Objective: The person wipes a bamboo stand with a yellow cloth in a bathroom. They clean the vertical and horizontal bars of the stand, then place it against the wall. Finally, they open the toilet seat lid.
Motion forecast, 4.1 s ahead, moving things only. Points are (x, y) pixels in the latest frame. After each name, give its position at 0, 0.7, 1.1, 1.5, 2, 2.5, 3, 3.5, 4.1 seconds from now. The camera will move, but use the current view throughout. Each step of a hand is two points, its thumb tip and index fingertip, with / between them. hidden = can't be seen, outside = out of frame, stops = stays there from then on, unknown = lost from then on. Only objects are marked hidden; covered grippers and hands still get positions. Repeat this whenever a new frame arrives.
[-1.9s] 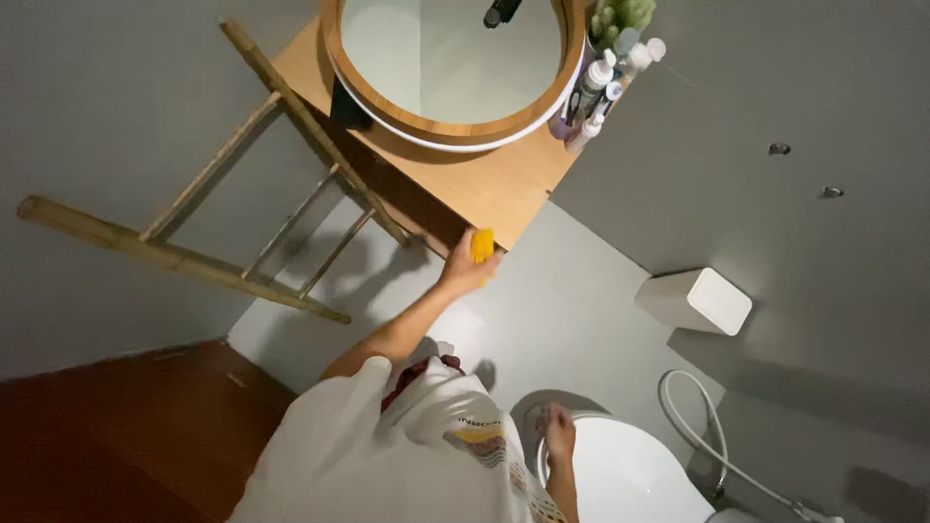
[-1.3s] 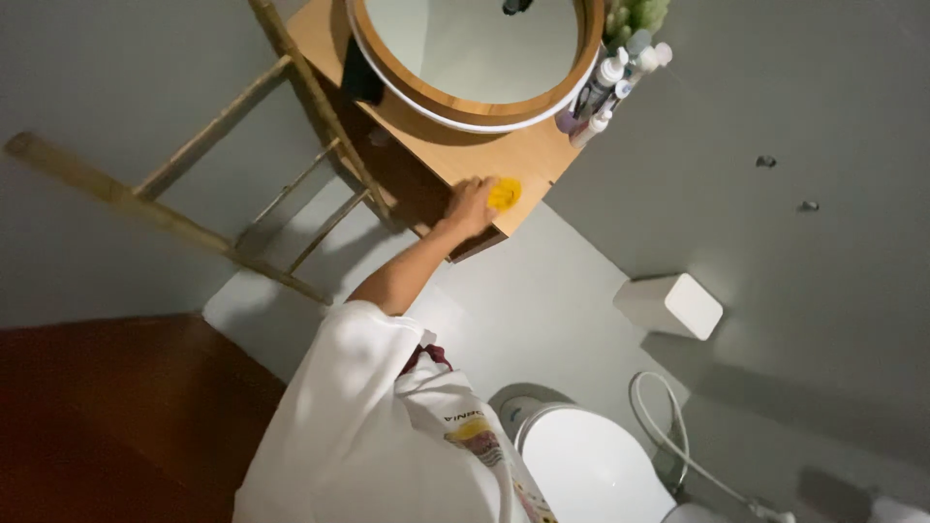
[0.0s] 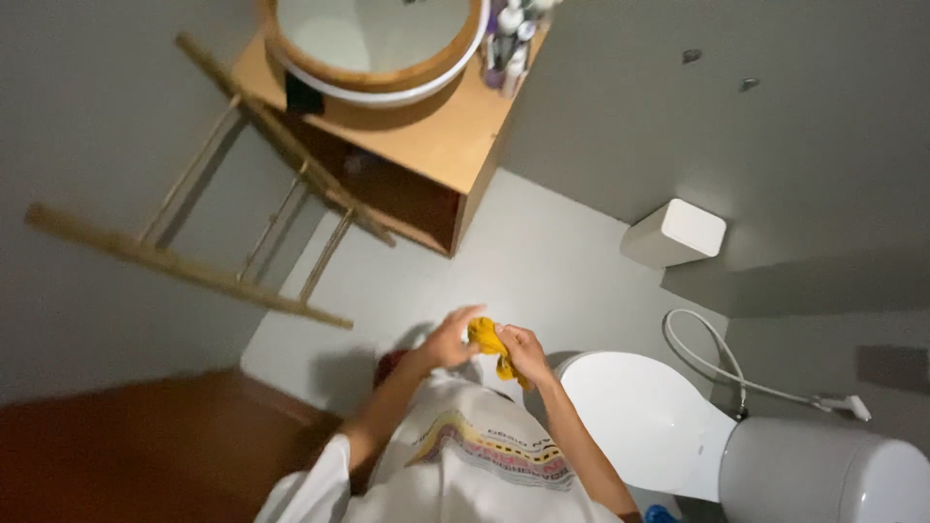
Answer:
yellow cloth: (490, 341) (451, 306) (449, 309) (525, 345) (568, 409) (554, 470) (563, 417) (575, 377) (539, 353)
bamboo ladder stand: (237, 203) (237, 203) (237, 203) (237, 203) (285, 242) (309, 256) (322, 280) (355, 317) (399, 340)
left hand: (476, 338)/(477, 304) (451, 307)/(455, 296) (450, 328)/(445, 290) (277, 214)/(253, 199) (286, 210)/(258, 199) (295, 220)/(290, 241) (325, 260)/(304, 283) (377, 302)/(357, 313) (435, 353)/(420, 350)
right hand: (498, 327)/(495, 346) (485, 285)/(457, 298) (455, 280)/(446, 287) (528, 321)/(526, 329) (573, 384)/(573, 391) (561, 445)/(556, 454) (587, 400)/(573, 400) (610, 373)/(598, 357) (556, 376)/(532, 328)

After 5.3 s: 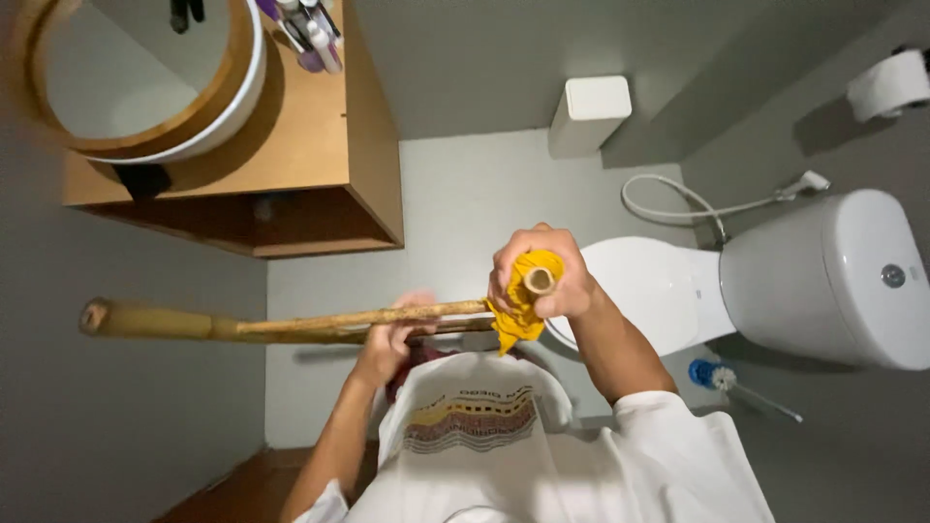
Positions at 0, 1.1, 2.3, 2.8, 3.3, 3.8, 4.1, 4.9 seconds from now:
yellow cloth: (520, 298) (565, 206) (537, 204) (508, 197) (647, 133) (591, 144) (536, 133) (564, 170)
bamboo ladder stand: (349, 321) (385, 316) (376, 309) (385, 303) (377, 319) (386, 315) (400, 314) (410, 324)
left hand: (420, 332)/(426, 323) (392, 266)/(436, 281) (395, 257)/(427, 282) (395, 256)/(430, 274) (388, 263)/(428, 268) (402, 259)/(442, 271) (419, 260)/(455, 269) (440, 276)/(468, 289)
right hand: (539, 308)/(507, 281) (581, 224)/(605, 170) (536, 211)/(517, 183) (510, 186)/(511, 155) (721, 84)/(686, 70) (665, 94)/(624, 53) (584, 113)/(596, 71) (580, 127)/(592, 115)

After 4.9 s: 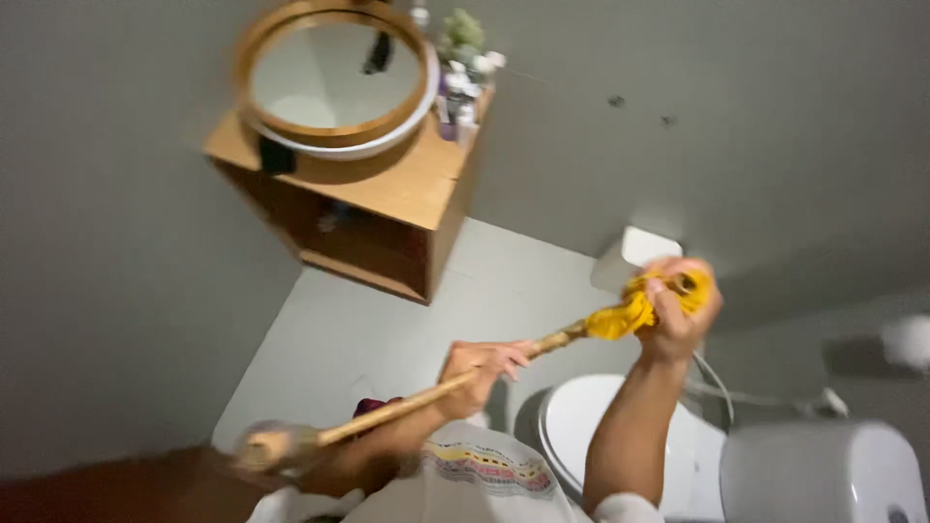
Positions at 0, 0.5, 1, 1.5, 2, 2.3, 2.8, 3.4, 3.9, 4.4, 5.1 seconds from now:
yellow cloth: (639, 307) (632, 270) (592, 304) (579, 305) (583, 339) (573, 307) (585, 338) (613, 333) (595, 372) (655, 371) (634, 409)
bamboo ladder stand: (458, 385) (447, 386) (421, 386) (408, 379) (428, 381) (447, 389) (434, 388) (442, 385) (447, 377) (487, 346) (461, 384)
left hand: (502, 353)/(515, 374) (494, 350)/(503, 373) (466, 334)/(478, 365) (462, 326)/(474, 359) (484, 337)/(496, 367) (499, 359)/(507, 376) (474, 349)/(489, 381) (475, 356)/(498, 392) (498, 355)/(520, 343) (592, 505)/(611, 495) (535, 412)/(564, 354)
right hand: (664, 279)/(676, 273) (651, 263)/(660, 263) (596, 284)/(604, 267) (581, 293)/(572, 277) (592, 316)/(586, 303) (588, 298)/(596, 292) (587, 323)/(587, 305) (649, 342)/(640, 305) (619, 351)/(624, 331) (686, 344)/(710, 335) (653, 384)/(674, 360)

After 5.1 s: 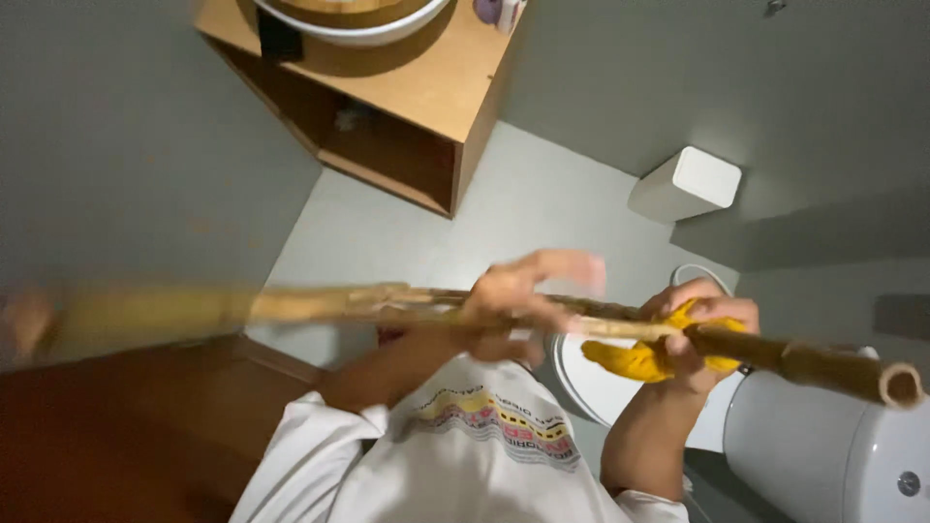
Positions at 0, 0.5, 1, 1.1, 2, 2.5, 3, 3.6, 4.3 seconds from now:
yellow cloth: (654, 352) (669, 354) (607, 271) (581, 248) (579, 247) (575, 237) (582, 258) (550, 204) (562, 203)
bamboo ladder stand: (465, 308) (426, 367) (416, 327) (404, 309) (408, 319) (399, 320) (381, 314) (411, 296) (401, 306)
left hand: (545, 356)/(587, 291) (503, 391)/(522, 414) (448, 283)/(480, 331) (435, 268)/(471, 317) (420, 246)/(454, 301) (397, 259)/(440, 310) (388, 225)/(430, 288) (380, 245)/(427, 283) (398, 242)/(436, 288)
right hand: (681, 328)/(711, 304) (680, 391)/(647, 348) (582, 266)/(632, 242) (555, 248)/(597, 229) (604, 265)/(619, 208) (526, 225)/(599, 201) (643, 218)/(584, 171) (558, 229)/(562, 216) (566, 219)/(595, 185)

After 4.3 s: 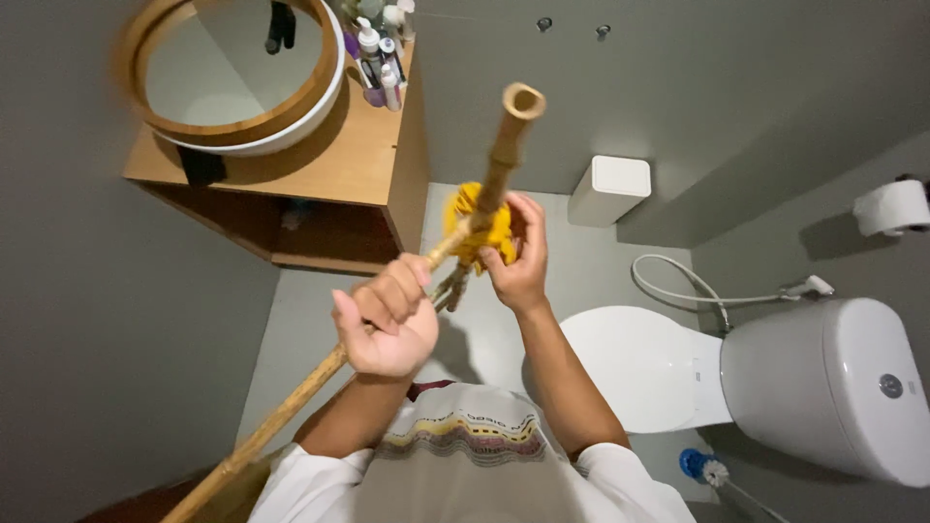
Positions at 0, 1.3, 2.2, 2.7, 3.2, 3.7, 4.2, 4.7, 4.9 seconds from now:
yellow cloth: (481, 228) (447, 325) (479, 292) (459, 309) (470, 296) (469, 317) (477, 354) (479, 329) (486, 348)
bamboo ladder stand: (356, 356) (325, 393) (294, 379) (270, 400) (250, 430) (262, 420) (254, 322) (292, 344) (273, 331)
left hand: (331, 298)/(381, 330) (492, 284)/(481, 268) (433, 282)/(405, 311) (438, 307)/(416, 326) (395, 327)/(371, 341) (379, 334)/(362, 351) (360, 322)/(343, 337) (252, 277)/(257, 306) (220, 266)/(238, 299)
right hand: (489, 240)/(503, 204) (439, 300)/(434, 277) (457, 295)/(470, 272) (432, 317)/(444, 296) (455, 312)/(456, 275) (470, 306)/(476, 288) (469, 372)/(461, 359) (499, 326)/(503, 307) (497, 337)/(498, 324)

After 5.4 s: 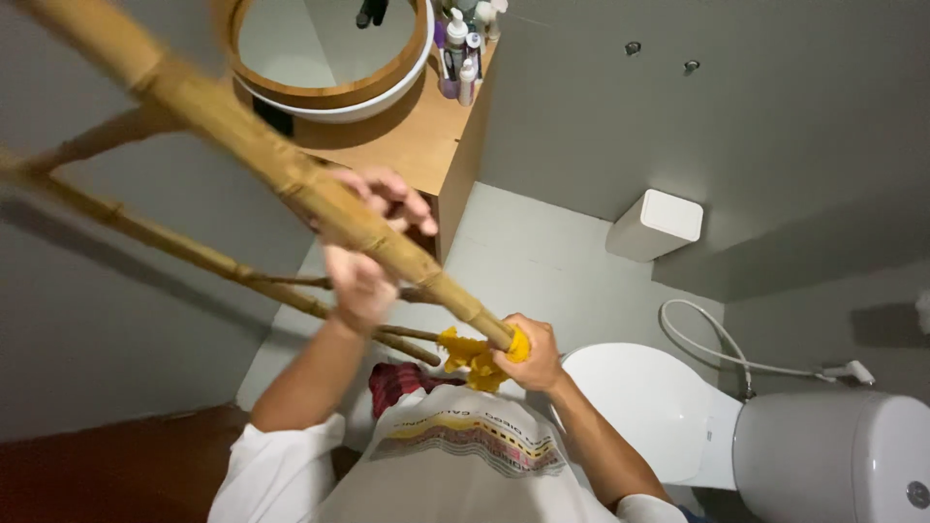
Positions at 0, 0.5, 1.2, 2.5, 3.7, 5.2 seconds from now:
yellow cloth: (482, 357) (531, 352) (499, 352) (499, 342) (526, 319) (518, 338)
bamboo ladder stand: (276, 240) (289, 262) (302, 344) (300, 330) (325, 359) (293, 338)
left hand: (383, 228)/(378, 202) (528, 356)/(527, 311) (485, 316)/(456, 331) (435, 293)/(422, 315) (466, 305)/(439, 326) (425, 302)/(400, 324)
right hand: (495, 349)/(497, 337) (517, 358)/(514, 330) (512, 349)/(522, 329) (511, 334)/(504, 301) (520, 337)/(523, 295) (564, 333)/(537, 313)

